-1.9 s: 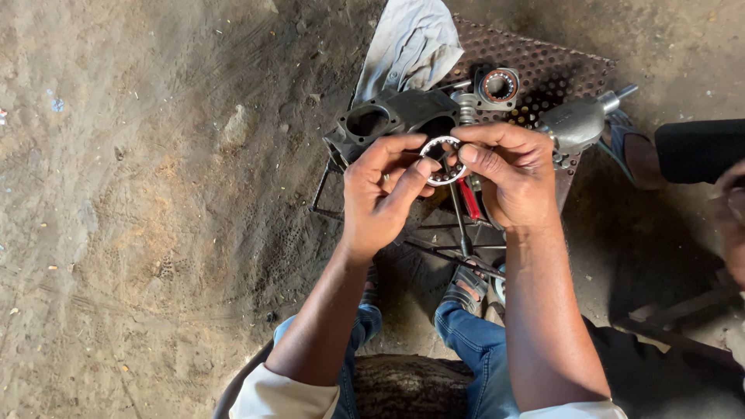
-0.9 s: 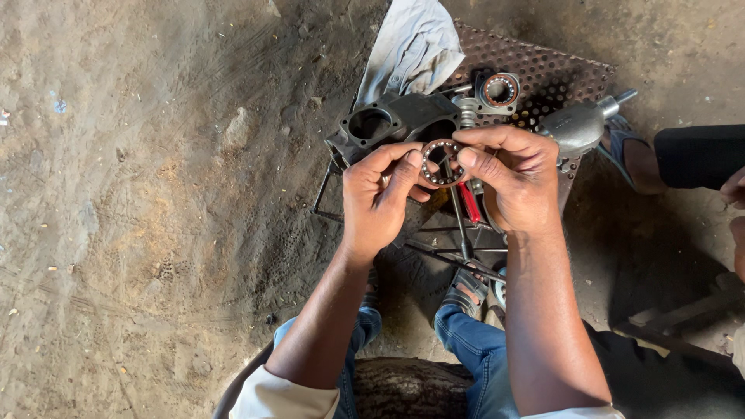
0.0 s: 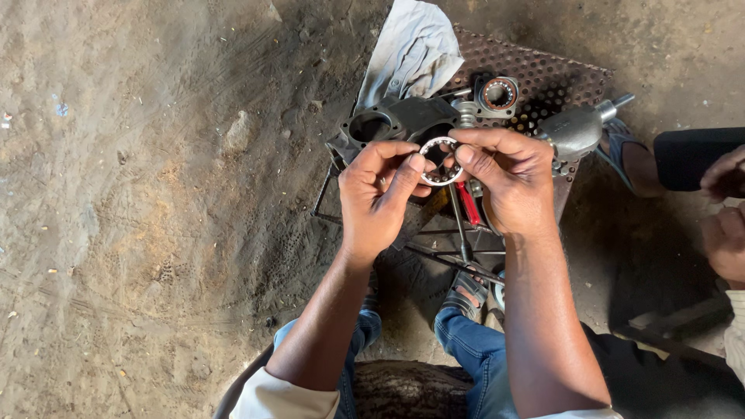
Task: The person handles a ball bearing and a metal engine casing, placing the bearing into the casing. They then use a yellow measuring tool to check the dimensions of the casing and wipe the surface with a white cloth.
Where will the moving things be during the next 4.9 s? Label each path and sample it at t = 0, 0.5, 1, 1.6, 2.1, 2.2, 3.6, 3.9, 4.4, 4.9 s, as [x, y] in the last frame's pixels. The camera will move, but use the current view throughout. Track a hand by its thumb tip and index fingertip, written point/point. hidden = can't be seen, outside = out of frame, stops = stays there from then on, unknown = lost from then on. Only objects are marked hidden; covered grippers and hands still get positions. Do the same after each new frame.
steel ball bearing ring: [441, 161] [443, 158] [440, 158] [434, 155] [436, 162] [438, 163] [436, 155] [432, 161] [435, 161] [402, 145]
left hand: [416, 160]/[418, 148] [426, 169]/[427, 137] [421, 163]/[417, 145] [423, 164]/[421, 131] [416, 161]/[419, 144] [411, 156]/[418, 143] [420, 159]/[417, 145] [418, 158]/[410, 154] [412, 151]/[412, 163] [384, 142]/[383, 130]
right hand: [460, 154]/[459, 134] [476, 136]/[466, 133] [463, 151]/[464, 139] [458, 157]/[456, 138] [458, 152]/[454, 136] [459, 150]/[455, 136] [458, 141]/[447, 129] [452, 145]/[441, 134] [456, 143]/[445, 135] [484, 129]/[479, 122]

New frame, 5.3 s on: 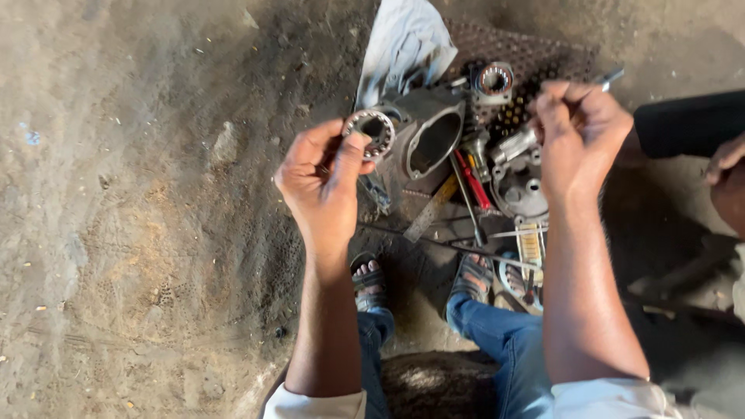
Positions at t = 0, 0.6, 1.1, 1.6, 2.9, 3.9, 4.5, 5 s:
steel ball bearing ring: [369, 135] [333, 143] [281, 136] [268, 135] [321, 119] [432, 114] [503, 75] [501, 82]
grey metal engine casing: [410, 134] [410, 134] [410, 134] [410, 134] [397, 137] stops
white cloth: [404, 47] [404, 47] [404, 47] [385, 53] [403, 65] stops
left hand: [353, 136]/[348, 124] [325, 133]/[321, 123] [284, 134]/[279, 122] [278, 139]/[274, 129] [397, 168]/[329, 105] [416, 168]/[397, 128] [390, 174]/[334, 104] [402, 183]/[316, 130]
right hand: [550, 94]/[550, 89] [554, 94]/[556, 94] [435, 55]/[443, 29] [424, 26]/[410, 18] [459, 168]/[455, 160] [448, 181]/[448, 150] [521, 65]/[526, 64] [474, 128]/[475, 106]

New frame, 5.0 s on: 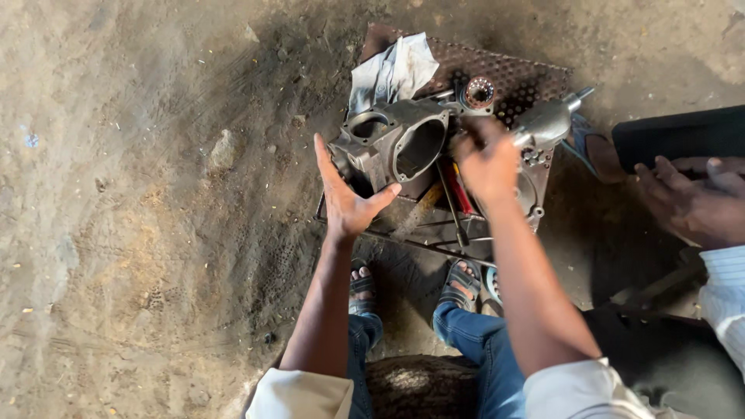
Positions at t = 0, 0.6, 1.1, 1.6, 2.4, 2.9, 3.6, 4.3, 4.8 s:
grey metal engine casing: [390, 144] [393, 146] [393, 151] [348, 153] [353, 140] [351, 139] [371, 141] [368, 137] [386, 136]
flat yellow metal measuring blade: [421, 208] [421, 208] [421, 208] [421, 208] [421, 208] [421, 208] [421, 208] [431, 200] [434, 194]
left hand: [396, 188]/[315, 137] [398, 186]/[330, 142] [400, 185]/[332, 134] [381, 173]/[297, 119] [385, 149]/[349, 136] [383, 148]/[345, 136] [404, 163]/[366, 135] [394, 167]/[361, 147] [421, 182]/[383, 146]
right hand: [465, 138]/[466, 117] [452, 141]/[458, 130] [454, 143]/[456, 134] [420, 164]/[418, 164] [392, 198]/[391, 199] [401, 209]/[391, 200] [407, 217]/[439, 214] [409, 216]/[422, 219] [405, 215]/[418, 214]

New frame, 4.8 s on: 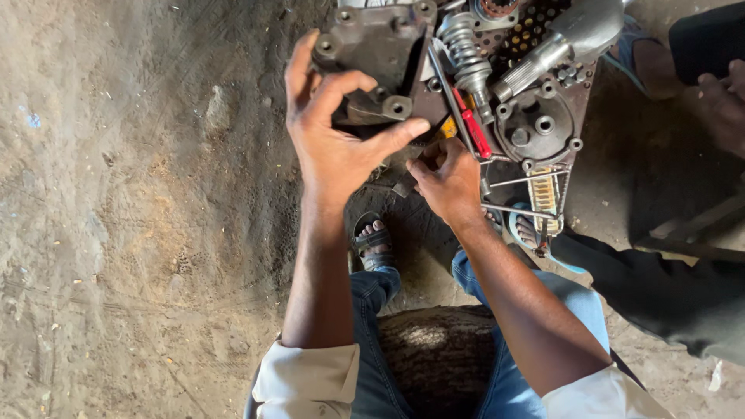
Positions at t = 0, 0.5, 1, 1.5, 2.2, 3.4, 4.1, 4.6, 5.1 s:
grey metal engine casing: [372, 70] [356, 69] [352, 71] [356, 64] [371, 61] [367, 64] [371, 59] [368, 64] [367, 66]
flat yellow metal measuring blade: [440, 137] [425, 147] [407, 171] [501, 62] [431, 55] [426, 56] [430, 54] [442, 43] [436, 47]
left hand: [418, 126]/[366, 85] [399, 119]/[346, 80] [397, 118]/[342, 78] [405, 117]/[351, 78] [417, 110]/[367, 75] [416, 112]/[364, 76] [415, 115]/[364, 83] [416, 112]/[365, 79] [418, 111]/[366, 77]
right hand: [409, 163]/[426, 160] [394, 184]/[407, 172] [404, 184]/[404, 184] [479, 88]/[495, 75] [417, 105]/[463, 33] [421, 112]/[430, 76] [426, 110]/[440, 85] [423, 109]/[439, 82] [420, 118]/[432, 83]

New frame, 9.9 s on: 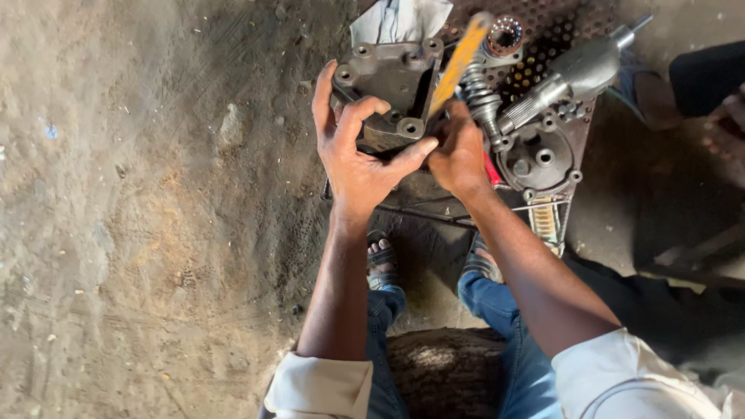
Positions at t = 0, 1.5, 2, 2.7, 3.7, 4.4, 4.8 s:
grey metal engine casing: [387, 93] [384, 84] stops

